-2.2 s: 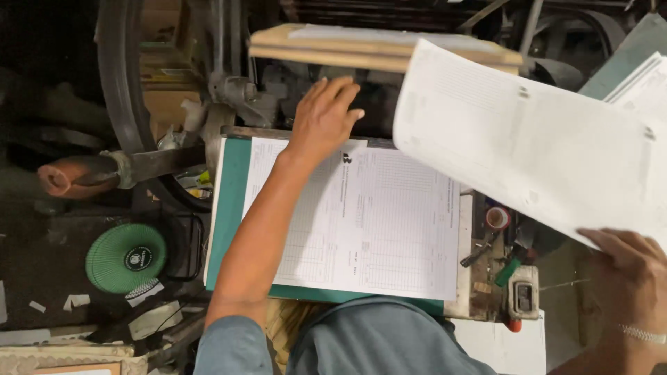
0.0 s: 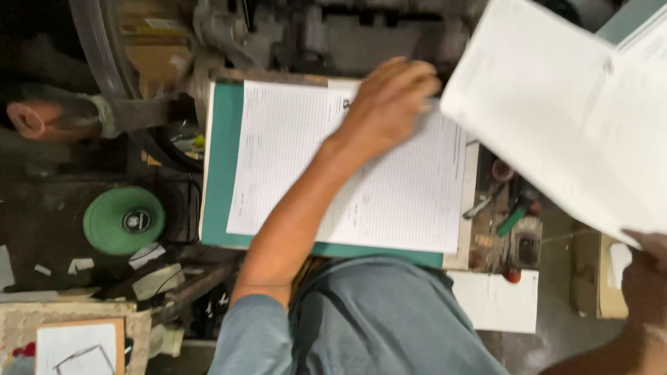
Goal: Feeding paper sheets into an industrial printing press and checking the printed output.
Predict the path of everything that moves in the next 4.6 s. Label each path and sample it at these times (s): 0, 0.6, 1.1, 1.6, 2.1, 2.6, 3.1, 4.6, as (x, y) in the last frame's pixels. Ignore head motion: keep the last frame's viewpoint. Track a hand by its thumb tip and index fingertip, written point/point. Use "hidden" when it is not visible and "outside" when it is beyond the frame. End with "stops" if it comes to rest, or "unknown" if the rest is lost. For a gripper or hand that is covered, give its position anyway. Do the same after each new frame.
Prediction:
printed form sheet: hidden (387, 71) (363, 157) (365, 156) (365, 156) (365, 156) hidden hidden
printed form sheet: hidden outside outside outside outside outside (365, 146) (369, 159)
printed form sheet: hidden hidden hidden outside outside (569, 82) outside hidden
left hand: (430, 105)/(436, 86) (299, 99)/(312, 79) (300, 230)/(274, 178) (298, 236)/(257, 174) (567, 191)/(623, 149) (391, 59)/outside (282, 193)/(301, 177) (419, 70)/(431, 43)

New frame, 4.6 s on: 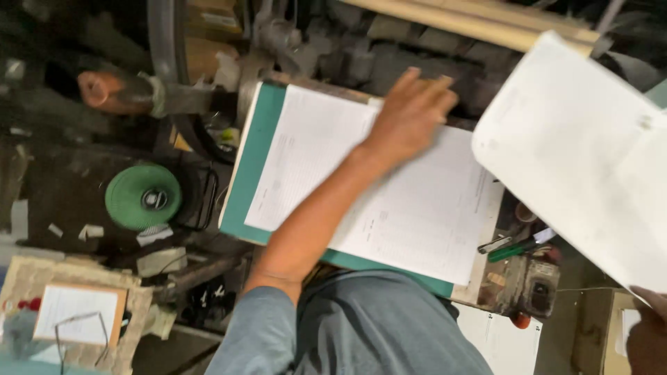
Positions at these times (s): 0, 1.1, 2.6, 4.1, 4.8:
lever with orange handle: (110, 92) (110, 92) (110, 92) outside (127, 85)
printed form sheet: hidden (478, 37) (441, 78) (388, 190) (388, 190)
printed form sheet: hidden hidden (539, 61) outside (486, 39)
left hand: (441, 115)/(455, 94) (316, 250)/(295, 184) (360, 87)/(373, 72) outside (323, 246)/(293, 171)

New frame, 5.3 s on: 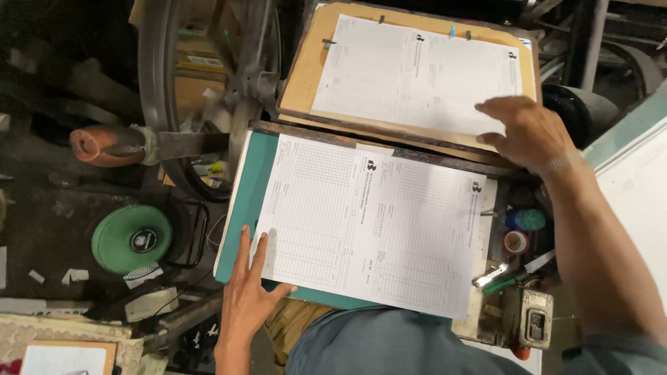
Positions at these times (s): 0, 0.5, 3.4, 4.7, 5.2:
lever with orange handle: (104, 146) (104, 146) (104, 116) (133, 162) (133, 162)
printed form sheet: (417, 73) hidden (376, 231) stops
printed form sheet: hidden hidden hidden (660, 229) outside
left hand: (295, 289)/(263, 230) (304, 251)/(276, 202) (148, 72)/(127, 64) (288, 259)/(264, 229) (598, 284)/(627, 294)
right hand: (479, 136)/(478, 108) (631, 281)/outside (663, 266)/(653, 259) (550, 270)/(599, 234) (644, 329)/(642, 303)

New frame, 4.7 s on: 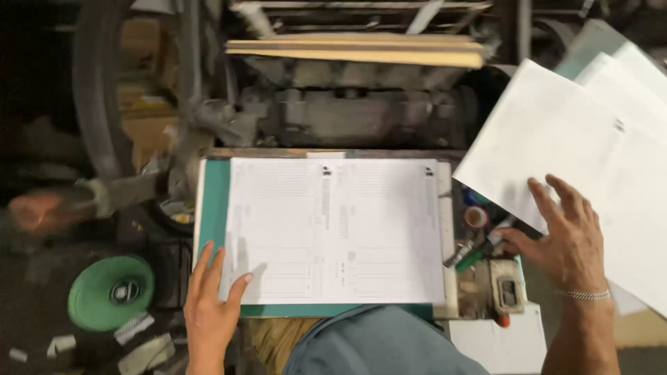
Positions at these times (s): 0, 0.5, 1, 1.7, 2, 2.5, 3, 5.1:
printed form sheet: hidden hidden (334, 69) (326, 224) (332, 230) (331, 235) (331, 235) hidden
printed form sheet: (578, 167) (592, 194) (488, 131) (357, 62) hidden hidden hidden (337, 226)
printed form sheet: hidden hidden hidden hidden hidden hidden (518, 161) (489, 67)
left hand: (247, 276)/(216, 252) (533, 231)/(557, 235) (344, 120)/(324, 80) (261, 290)/(263, 262) (281, 312)/(247, 257) (271, 276)/(228, 235) (433, 184)/(444, 180) (117, 102)/(81, 94)
right hand: (496, 228)/(529, 184) (590, 263)/(582, 240) (586, 216)/(571, 214) (429, 98)/(426, 86) (493, 164)/(518, 138) (559, 224)/(565, 215) (556, 251)/(550, 240) (573, 137)/(562, 136)

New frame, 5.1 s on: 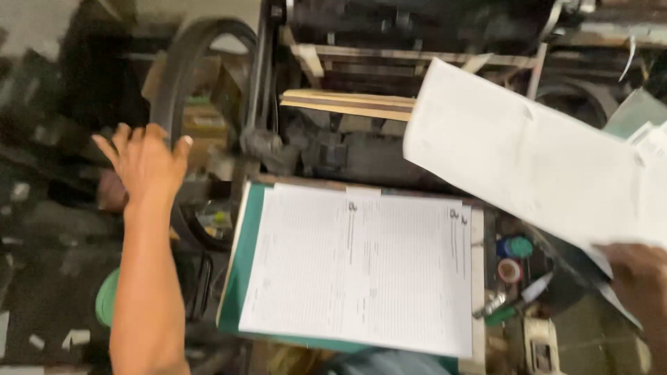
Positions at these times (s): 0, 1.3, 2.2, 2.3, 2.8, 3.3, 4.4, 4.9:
printed form sheet: (532, 156) hidden (366, 136) (340, 139) (361, 272) (357, 282) (369, 286) hidden
printed form sheet: hidden outside (520, 209) (473, 188) (407, 135) hidden (371, 146) (353, 287)
printed form sheet: hidden hidden hidden hidden hidden (654, 266) (515, 189) (403, 135)
left hand: (192, 142)/(166, 132) (293, 348)/(268, 288) (381, 198)/(376, 156) (358, 199)/(352, 161) (273, 327)/(288, 305) (294, 374)/(270, 313) (361, 198)/(359, 166) (270, 330)/(286, 312)
right hand: (620, 240)/(608, 238) (603, 328)/(638, 307) (619, 329)/(595, 319) (578, 276)/(559, 274) (475, 177)/(474, 166) (547, 289)/(586, 265) (594, 288)/(577, 284) (476, 176)/(473, 170)

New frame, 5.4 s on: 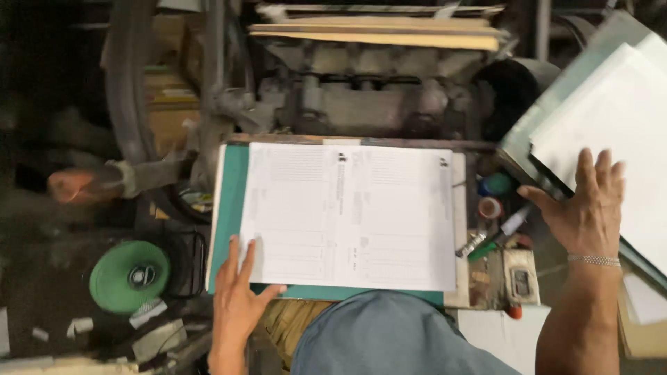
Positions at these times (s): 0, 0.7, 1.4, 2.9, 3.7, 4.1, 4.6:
printed form sheet: (346, 216) (361, 226) hidden hidden hidden hidden hidden
printed form sheet: hidden hidden (349, 174) (360, 229) hidden hidden hidden
printed form sheet: (615, 141) (611, 166) (388, 62) (378, 63) (345, 219) (356, 220) (360, 220)
printed form sheet: hidden hidden hidden (553, 161) (369, 63) hidden hidden
printed form sheet: hidden hidden hidden hidden hidden (624, 169) outside
left hand: (283, 291)/(252, 240) (464, 169)/(473, 166) (266, 228)/(279, 209) (405, 144)/(409, 123) (275, 287)/(260, 245) (294, 293)/(260, 242) (562, 235)/(595, 206)
right hand: (526, 174)/(543, 156) (606, 247)/(596, 229) (482, 93)/(478, 87) (626, 269)/(623, 260) (441, 99)/(436, 80) (561, 217)/(582, 190) (606, 237)/(604, 226)

